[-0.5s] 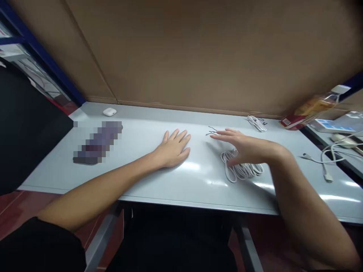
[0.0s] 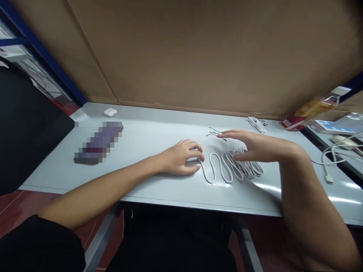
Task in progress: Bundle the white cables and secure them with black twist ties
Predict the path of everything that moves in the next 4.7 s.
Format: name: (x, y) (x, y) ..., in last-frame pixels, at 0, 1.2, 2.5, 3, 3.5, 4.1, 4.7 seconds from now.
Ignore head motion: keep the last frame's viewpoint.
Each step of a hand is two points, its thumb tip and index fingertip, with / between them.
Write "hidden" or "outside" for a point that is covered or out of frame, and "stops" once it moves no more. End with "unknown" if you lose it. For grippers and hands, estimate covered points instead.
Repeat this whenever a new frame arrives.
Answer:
white cable: (219, 167) (200, 155) (194, 150) (193, 150) (191, 142) (192, 143) (191, 145)
left hand: (198, 167)/(203, 163) (194, 144)/(193, 139) (196, 145)/(192, 144) (195, 145)/(195, 143) (162, 111)/(161, 106) (162, 116)/(160, 112) (196, 155)/(198, 142)
right hand: (231, 155)/(215, 136) (215, 147)/(215, 149) (198, 146)/(198, 147) (199, 144)/(200, 145) (224, 130)/(225, 125) (222, 139)/(220, 134) (197, 150)/(206, 150)

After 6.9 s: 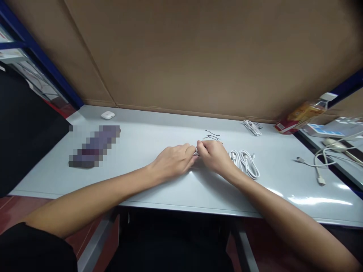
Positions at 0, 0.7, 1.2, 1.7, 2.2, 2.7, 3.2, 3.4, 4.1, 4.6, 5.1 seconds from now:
white cable: (196, 152) (188, 135) (188, 138) (189, 144) (191, 136) (196, 147) (196, 147) (196, 142) (196, 140) (195, 139) (196, 142)
black twist tie: (210, 138) (212, 138) (207, 138) (189, 136) (183, 135) (188, 149) (188, 150) (189, 147) stops
left hand: (196, 158)/(188, 158) (186, 139)/(177, 146) (188, 142)/(179, 149) (189, 142)/(188, 154) (189, 134)/(184, 147) (193, 143)/(192, 158) (195, 141)/(188, 154) (196, 137)/(188, 144) (192, 132)/(186, 141) (193, 131)/(195, 138) (195, 135)/(196, 139)
right hand: (197, 142)/(205, 156) (217, 142)/(219, 145) (211, 139)/(212, 143) (200, 139)/(194, 145) (190, 143)/(197, 142) (188, 155)/(187, 142) (188, 155)/(192, 150) (188, 152)/(192, 155) (187, 147)/(193, 148) (188, 146)/(189, 149) (191, 148)/(196, 153)

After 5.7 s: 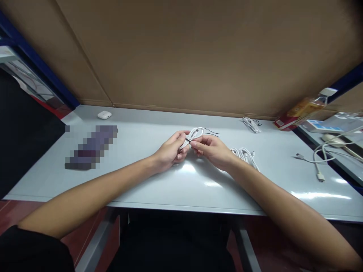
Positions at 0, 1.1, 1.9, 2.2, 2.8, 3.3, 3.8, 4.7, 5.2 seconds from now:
white cable: (192, 138) (193, 148) (192, 136) (184, 142) (185, 148) (190, 136) (186, 144) (169, 129) (169, 130)
black twist tie: (189, 141) (190, 143) (192, 138) (189, 141) (186, 145) (190, 140) (187, 148) (169, 131) (169, 132)
left hand: (188, 133)/(192, 135) (190, 138)/(185, 151) (193, 135)/(191, 129) (187, 139)/(190, 140) (188, 132)/(191, 128) (194, 142)/(190, 156) (187, 153)/(181, 151) (168, 134)/(166, 129) (171, 135)/(171, 125)
right hand: (191, 143)/(192, 148) (200, 144)/(195, 152) (198, 140)/(195, 146) (197, 143)/(190, 148) (195, 145)/(192, 149) (200, 139)/(195, 145) (196, 147)/(192, 148) (223, 131)/(223, 135) (225, 149)/(221, 142)

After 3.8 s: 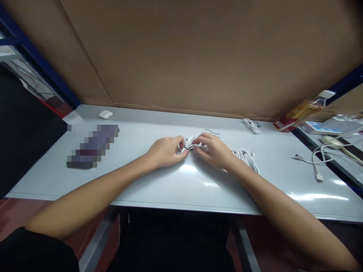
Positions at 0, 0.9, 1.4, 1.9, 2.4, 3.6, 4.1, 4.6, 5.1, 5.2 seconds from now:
white cable: (188, 144) (170, 129) stops
white cable: (238, 155) (238, 155) (238, 155) (204, 159) (188, 157) (191, 148) (192, 155) (193, 154) (188, 152) (187, 152)
black twist tie: (188, 148) (170, 131) stops
left hand: (187, 153)/(181, 151) (169, 134)/(167, 129) (172, 135)/(172, 125) (188, 147)/(190, 143) (187, 153)/(191, 147) (181, 136)/(184, 128) (195, 151)/(189, 145) (192, 152)/(189, 153) (175, 140)/(176, 135) (171, 138)/(172, 133)
right hand: (196, 147)/(193, 148) (223, 132)/(223, 136) (225, 150)/(222, 142) (205, 151)/(204, 146) (202, 158)/(195, 151) (202, 143)/(197, 136) (196, 149)/(190, 148) (192, 153)/(194, 155) (212, 150)/(203, 138) (215, 152)/(206, 141)

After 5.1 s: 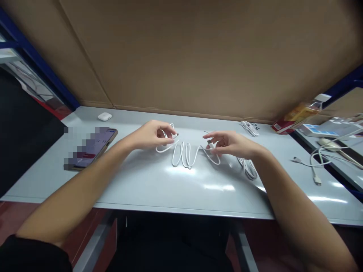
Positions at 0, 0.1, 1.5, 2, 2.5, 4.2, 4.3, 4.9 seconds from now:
white cable: (187, 154) (186, 155) (186, 151) (186, 151) (189, 155) (188, 140) (189, 139) (195, 138)
black twist tie: (212, 137) (212, 137) (212, 137) (212, 137) (212, 137) (191, 133) (187, 138) (186, 135)
left hand: (174, 142)/(175, 137) (170, 140)/(171, 135) (192, 159)/(189, 157) (196, 152)/(187, 145) (194, 159)/(191, 163) (191, 145)/(185, 152) (190, 143)/(187, 151) (193, 138)/(186, 150)
right hand: (211, 152)/(202, 140) (214, 154)/(205, 143) (193, 151)/(194, 151) (190, 149)/(195, 154) (191, 147)/(197, 160) (203, 136)/(201, 139) (198, 141)/(196, 145) (192, 144)/(196, 139)

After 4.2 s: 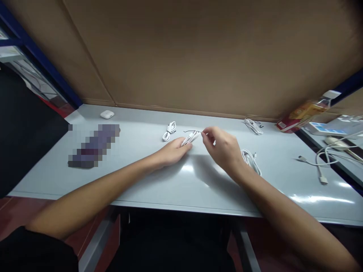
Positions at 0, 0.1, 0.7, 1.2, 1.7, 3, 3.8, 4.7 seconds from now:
white cable: (190, 138) (191, 138) (197, 136) (198, 145) (196, 143) (200, 142) (196, 136) (194, 135)
black twist tie: (193, 131) (189, 136) (187, 133) (193, 142) (193, 142) (195, 147) (192, 141) (193, 139)
left hand: (193, 144)/(187, 150) (192, 141)/(189, 149) (195, 136)/(188, 148) (199, 149)/(192, 156) (197, 147)/(193, 143) (200, 144)/(196, 155) (195, 138)/(191, 149) (196, 139)/(192, 140)
right hand: (205, 135)/(203, 137) (200, 139)/(198, 144) (194, 143)/(198, 138) (192, 153)/(190, 140) (192, 150)/(194, 149) (198, 148)/(196, 140) (196, 137)/(199, 140) (195, 140)/(194, 146)

